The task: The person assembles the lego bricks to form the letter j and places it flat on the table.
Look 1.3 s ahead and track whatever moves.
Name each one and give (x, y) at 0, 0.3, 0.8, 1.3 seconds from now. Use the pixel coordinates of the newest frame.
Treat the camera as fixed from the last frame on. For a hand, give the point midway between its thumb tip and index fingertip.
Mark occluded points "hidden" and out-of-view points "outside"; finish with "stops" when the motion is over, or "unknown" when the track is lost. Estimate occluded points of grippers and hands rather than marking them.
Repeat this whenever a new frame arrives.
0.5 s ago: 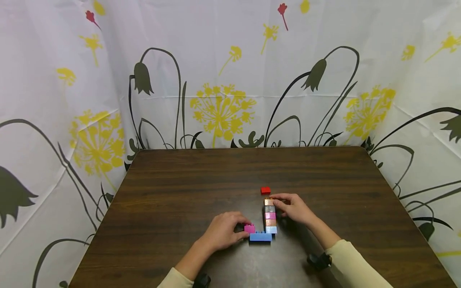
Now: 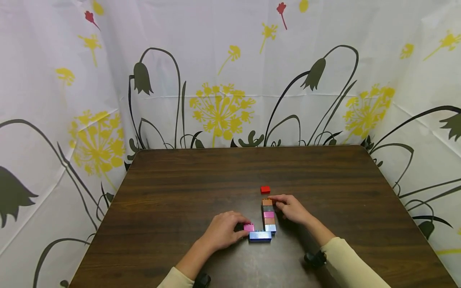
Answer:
right hand: (263, 200) (263, 200) (262, 190) (261, 193)

